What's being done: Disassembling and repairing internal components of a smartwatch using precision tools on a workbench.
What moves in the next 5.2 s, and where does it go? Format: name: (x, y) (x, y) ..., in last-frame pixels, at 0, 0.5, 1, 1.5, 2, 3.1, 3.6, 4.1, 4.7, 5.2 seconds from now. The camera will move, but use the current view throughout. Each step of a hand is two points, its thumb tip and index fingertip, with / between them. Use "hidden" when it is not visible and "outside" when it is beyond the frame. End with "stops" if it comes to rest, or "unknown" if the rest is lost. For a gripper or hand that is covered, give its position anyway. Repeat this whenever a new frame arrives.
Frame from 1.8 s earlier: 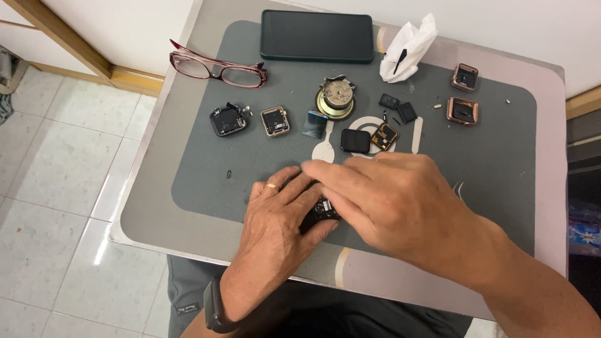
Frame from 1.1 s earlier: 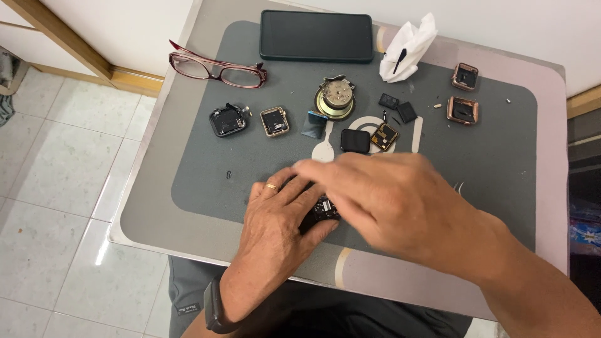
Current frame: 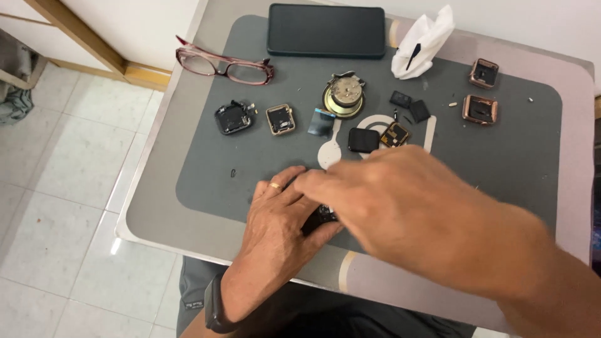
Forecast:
opened black smartwatch body: (322, 215) (324, 212) (315, 222) (318, 218) (316, 221) (312, 223) (317, 217) stops
right hand: (349, 203)/(311, 196) (331, 170)/(366, 198) (366, 201)/(307, 200) (334, 173)/(339, 188) (370, 204)/(290, 182) (363, 206)/(304, 202) (355, 174)/(315, 176) (365, 197)/(292, 182) (333, 172)/(343, 185) (361, 201)/(293, 180)

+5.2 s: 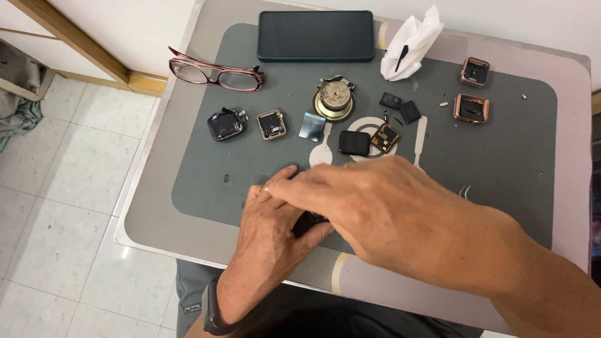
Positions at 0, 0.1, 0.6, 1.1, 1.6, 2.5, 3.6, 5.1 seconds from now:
small yellow precision screwdriver: hidden hidden hidden (352, 180) hidden hidden hidden (389, 175)
opened black smartwatch body: (311, 221) (309, 219) (310, 220) (303, 229) (316, 216) (317, 218) (319, 217) (326, 212)
left hand: (333, 222)/(316, 204) (333, 220)/(319, 196) (335, 222)/(324, 194) (323, 221)/(320, 179) (327, 224)/(330, 194) (329, 223)/(323, 204) (332, 224)/(326, 196) (332, 228)/(324, 192)
right hand: (344, 206)/(276, 187) (338, 190)/(330, 207) (328, 185)/(346, 208) (380, 223)/(311, 223) (355, 198)/(306, 175) (333, 192)/(314, 192) (309, 180)/(296, 165) (341, 185)/(337, 192)

